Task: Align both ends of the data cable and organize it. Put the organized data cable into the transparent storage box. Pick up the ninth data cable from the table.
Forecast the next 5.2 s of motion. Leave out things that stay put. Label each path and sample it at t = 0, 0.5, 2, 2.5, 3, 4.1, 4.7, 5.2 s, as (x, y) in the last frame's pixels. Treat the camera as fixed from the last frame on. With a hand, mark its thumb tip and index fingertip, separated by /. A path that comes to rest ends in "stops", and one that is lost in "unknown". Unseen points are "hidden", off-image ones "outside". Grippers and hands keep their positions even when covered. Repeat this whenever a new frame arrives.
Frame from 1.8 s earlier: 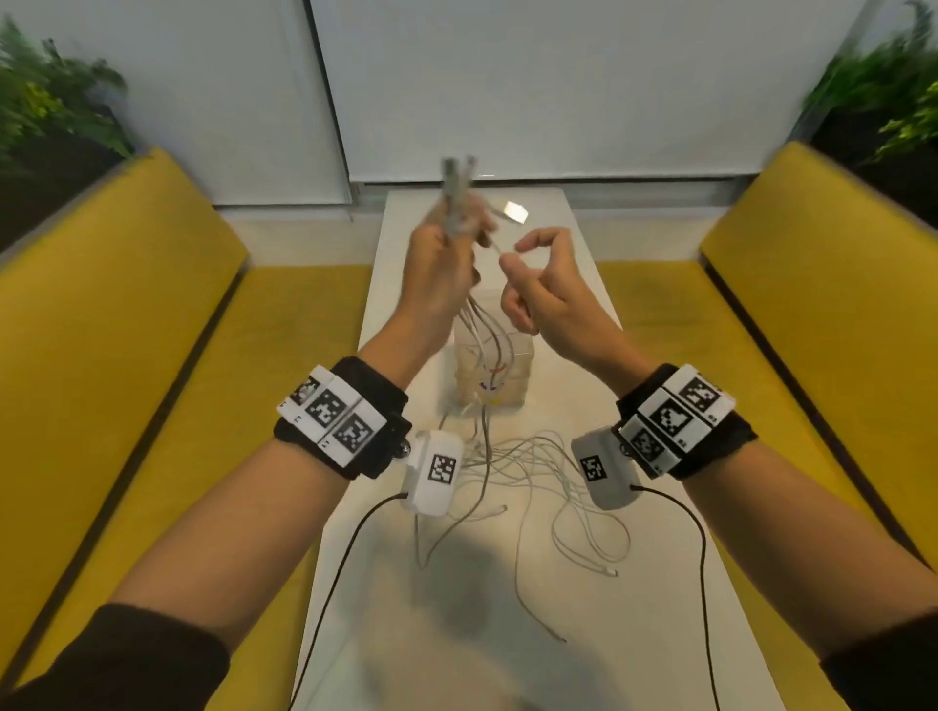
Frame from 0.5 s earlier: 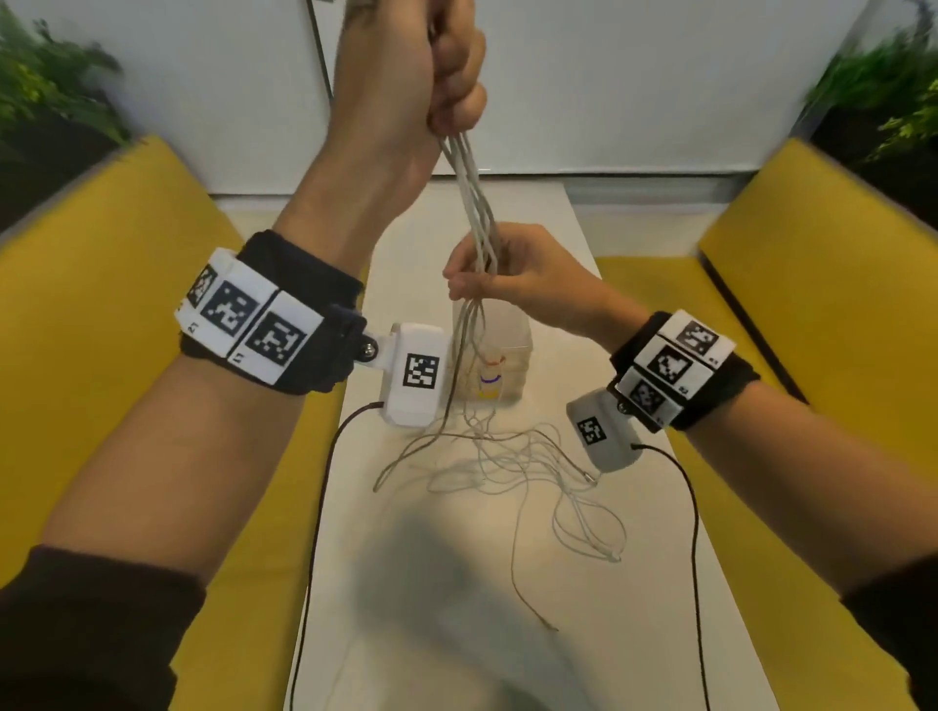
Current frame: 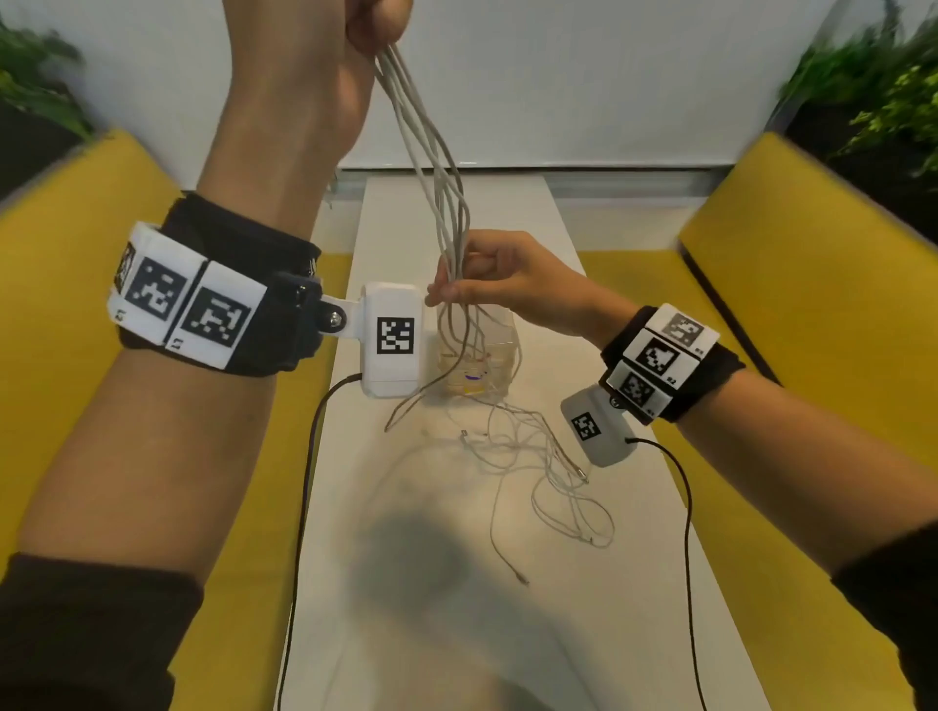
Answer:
bunch of white data cables: hidden hidden (355, 340) hidden hidden (467, 376) (395, 338) (402, 336)

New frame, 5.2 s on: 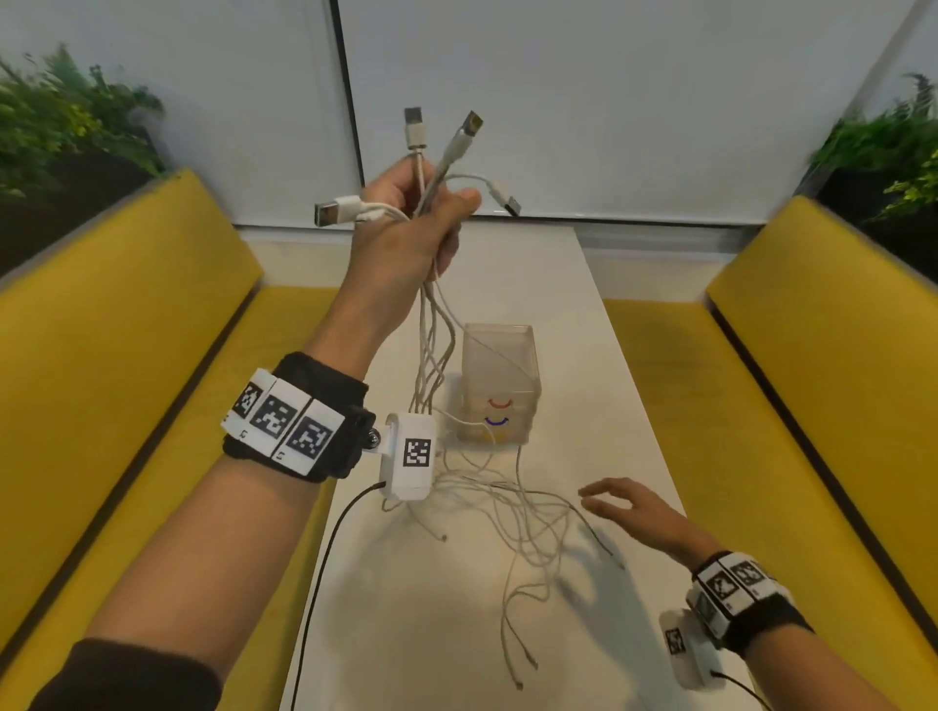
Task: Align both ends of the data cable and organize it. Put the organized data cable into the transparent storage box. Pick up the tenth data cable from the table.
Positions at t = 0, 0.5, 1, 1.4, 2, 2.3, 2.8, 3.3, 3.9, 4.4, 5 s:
bunch of white data cables: (434, 388) (503, 450) (487, 440) (496, 449) (459, 423) (470, 441) (437, 345) (424, 349) (419, 378) (497, 422) (519, 402)
left hand: (471, 195)/(446, 203) (574, 350)/(573, 356) (524, 297)/(510, 355) (541, 304)/(530, 339) (510, 255)/(513, 275) (549, 306)/(539, 338) (352, 53)/(354, 107) (261, 29)/(289, 79) (449, 190)/(432, 235) (552, 273)/(526, 311) (508, 235)/(482, 301)
right hand: (581, 505)/(576, 499) (603, 298)/(540, 314) (539, 346)/(526, 334) (528, 351)/(519, 357) (568, 384)/(574, 422) (550, 359)/(540, 384) (569, 455)/(590, 494) (610, 445)/(619, 469) (604, 402)/(603, 431) (548, 363)/(555, 302) (481, 389)/(523, 424)

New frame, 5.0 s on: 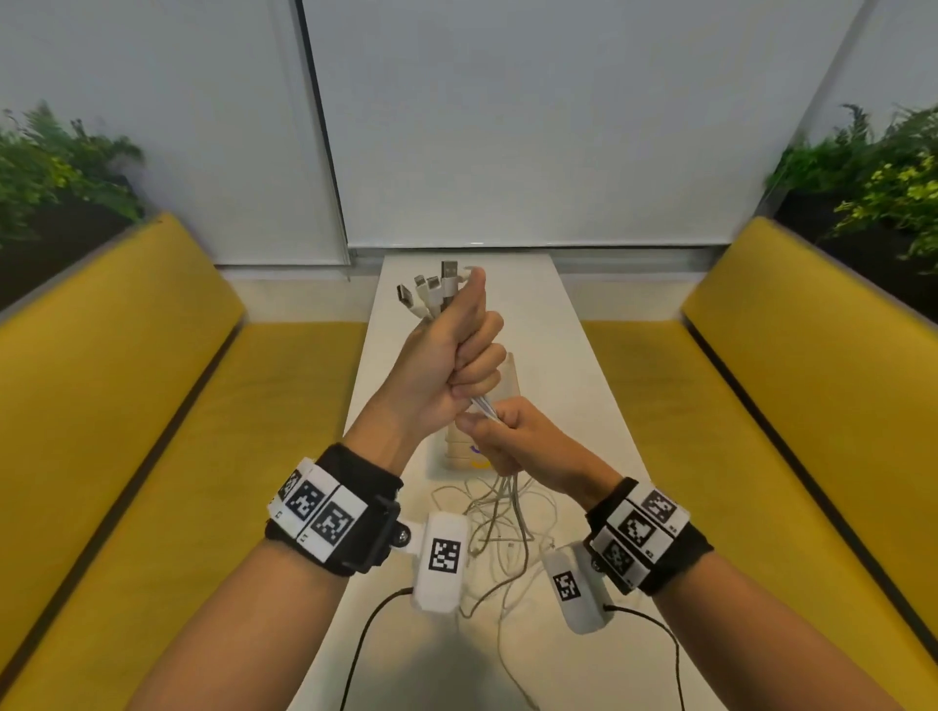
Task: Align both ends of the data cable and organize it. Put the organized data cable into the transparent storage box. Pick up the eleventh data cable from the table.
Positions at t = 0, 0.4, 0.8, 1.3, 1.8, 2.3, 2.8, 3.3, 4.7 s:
bunch of white data cables: (495, 432) (512, 418) (538, 440) (485, 326) (514, 343) (477, 391) (510, 409) (508, 383) (472, 405)
left hand: (476, 274)/(454, 337) (474, 282)/(479, 299) (502, 443)/(502, 422) (349, 187)/(357, 199) (403, 366)/(400, 367) (382, 322)/(373, 336) (477, 311)/(468, 330) (409, 312)/(397, 333) (502, 305)/(465, 327)
right hand: (459, 421)/(502, 453) (495, 434)/(538, 461) (510, 443)/(519, 435) (540, 449)/(587, 455) (565, 459)/(603, 467) (622, 544)/(611, 471) (486, 432)/(478, 467) (622, 506)/(644, 492) (445, 421)/(434, 379)

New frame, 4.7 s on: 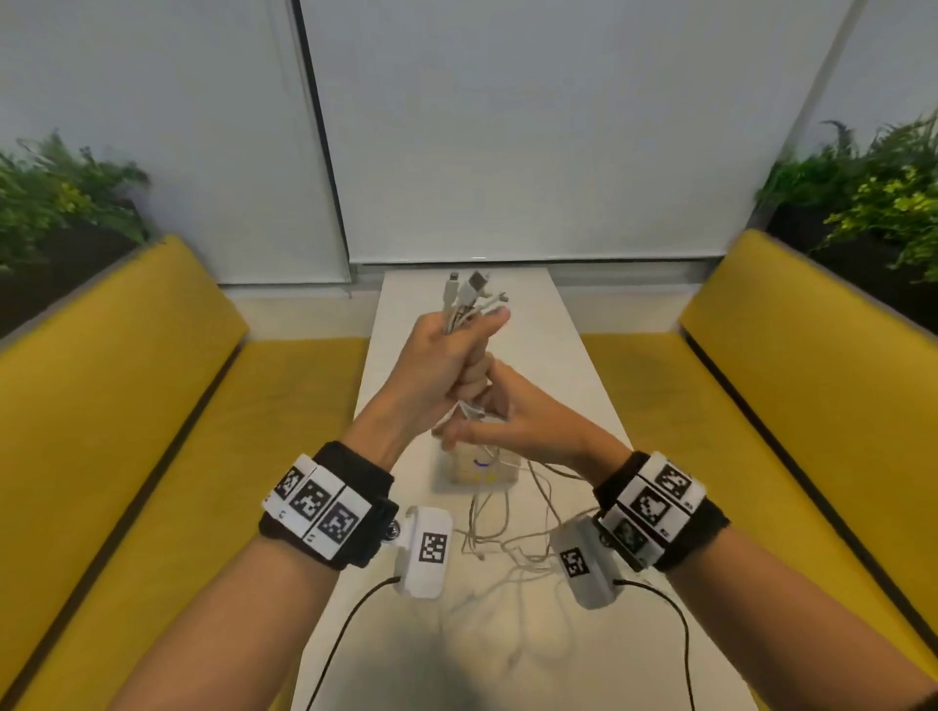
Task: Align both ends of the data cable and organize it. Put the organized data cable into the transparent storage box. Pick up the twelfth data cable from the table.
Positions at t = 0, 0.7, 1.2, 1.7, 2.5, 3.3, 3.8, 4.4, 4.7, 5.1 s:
bunch of white data cables: (476, 418) (481, 413) (478, 428) (485, 411) (497, 443) (492, 421) (473, 413) (511, 436) (519, 430) (510, 409)
left hand: (503, 320)/(468, 342) (460, 321)/(477, 355) (418, 259)/(400, 310) (460, 279)/(449, 331) (466, 373)/(421, 429) (469, 376)/(503, 403) (456, 315)/(453, 353) (540, 417)/(493, 450) (541, 443)/(505, 466) (519, 391)/(517, 432)
right hand: (450, 434)/(439, 392) (460, 420)/(451, 422) (481, 490)/(518, 500) (437, 429)/(475, 461) (495, 457)/(517, 453) (473, 396)/(476, 405) (460, 431)/(482, 461) (524, 456)/(532, 453) (518, 430)/(511, 437) (496, 360)/(509, 415)

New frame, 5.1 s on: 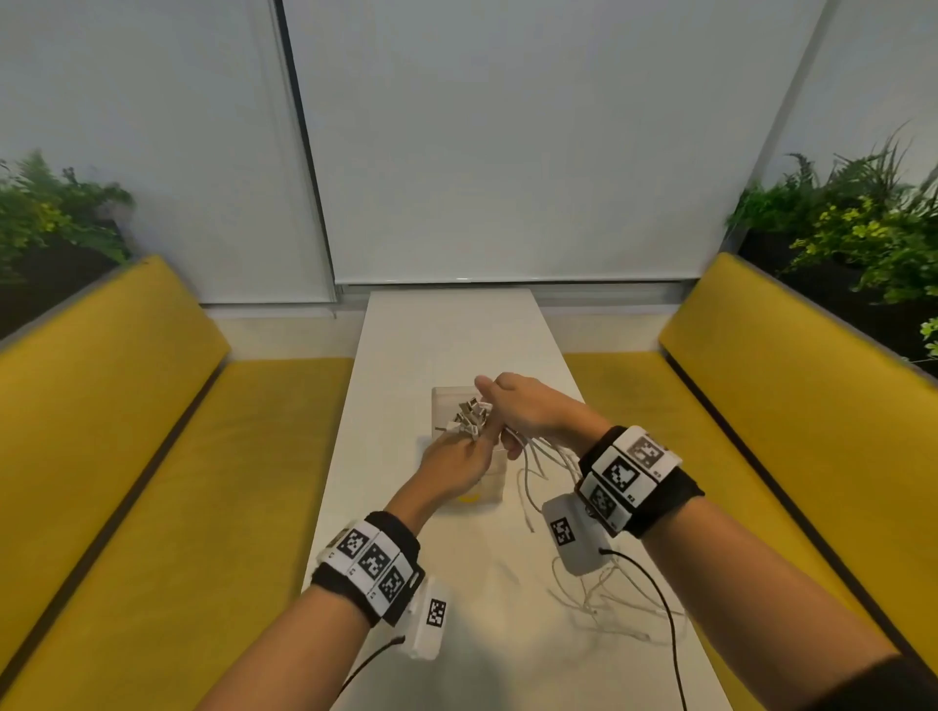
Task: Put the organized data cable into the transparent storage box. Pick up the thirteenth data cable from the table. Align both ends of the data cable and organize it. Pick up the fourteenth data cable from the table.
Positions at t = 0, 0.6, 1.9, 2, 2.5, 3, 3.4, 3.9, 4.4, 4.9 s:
bunch of white data cables: (491, 430) (435, 376) (458, 424) (451, 424) (446, 393) (506, 476) (500, 468) (483, 436) (463, 408) (490, 382)
left hand: (500, 412)/(498, 452) (427, 312)/(430, 334) (469, 378)/(468, 433) (467, 367)/(463, 404) (488, 396)/(473, 389) (512, 524)/(516, 532) (514, 498)/(513, 507) (518, 480)/(504, 451) (503, 446)/(490, 415) (494, 436)/(469, 351)
right hand: (477, 381)/(490, 435) (454, 420)/(454, 453) (463, 414)/(470, 439) (459, 417)/(456, 447) (436, 483)/(473, 489) (458, 444)/(485, 501) (442, 449)/(459, 468) (480, 391)/(452, 399) (471, 372)/(451, 372) (527, 354)/(509, 351)

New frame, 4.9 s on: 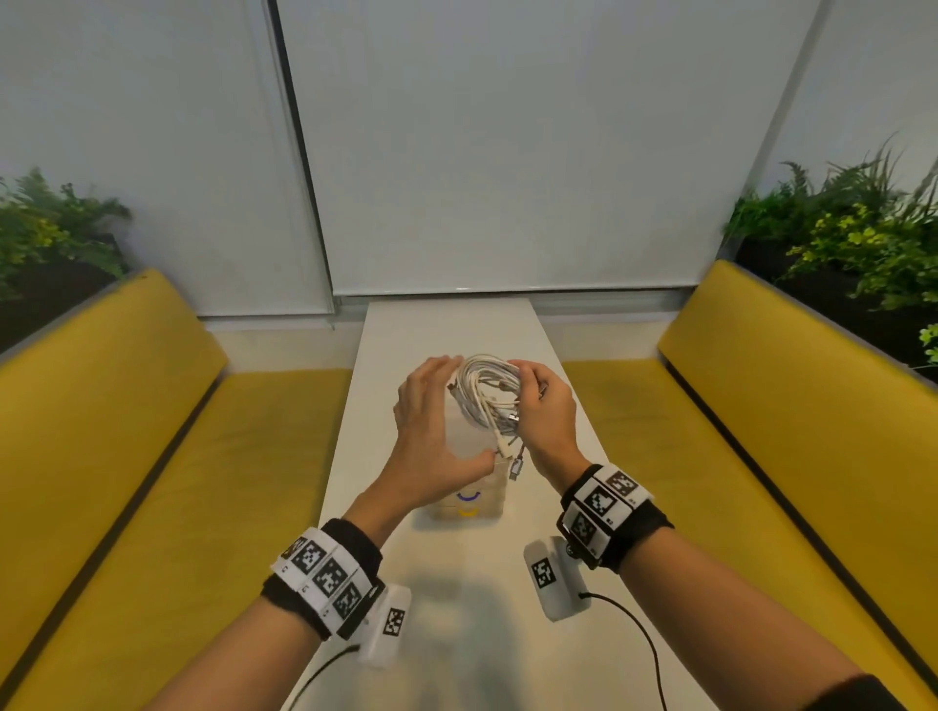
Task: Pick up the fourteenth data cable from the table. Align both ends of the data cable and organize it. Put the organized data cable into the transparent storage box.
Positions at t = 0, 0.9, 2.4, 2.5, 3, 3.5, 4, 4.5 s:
bunch of white data cables: (488, 396) (516, 376) (486, 400) (480, 405) (424, 454) (407, 486) (424, 493) (475, 491)
transparent storage box drawer: (469, 452) (469, 452) (469, 452) (469, 452) (469, 452) (467, 451) (465, 478) (476, 490)
left hand: (493, 451)/(467, 365) (520, 480)/(531, 480) (471, 400)/(481, 403) (465, 402)/(471, 410) (405, 434)/(411, 467) (389, 465)/(393, 491) (404, 472)/(414, 499) (450, 468)/(439, 458)
right hand: (526, 367)/(507, 364) (555, 369)/(546, 356) (498, 403)/(508, 395) (492, 411)/(498, 406) (482, 463)/(462, 473) (469, 483)/(465, 488) (466, 498)/(464, 503) (473, 529)/(475, 527)

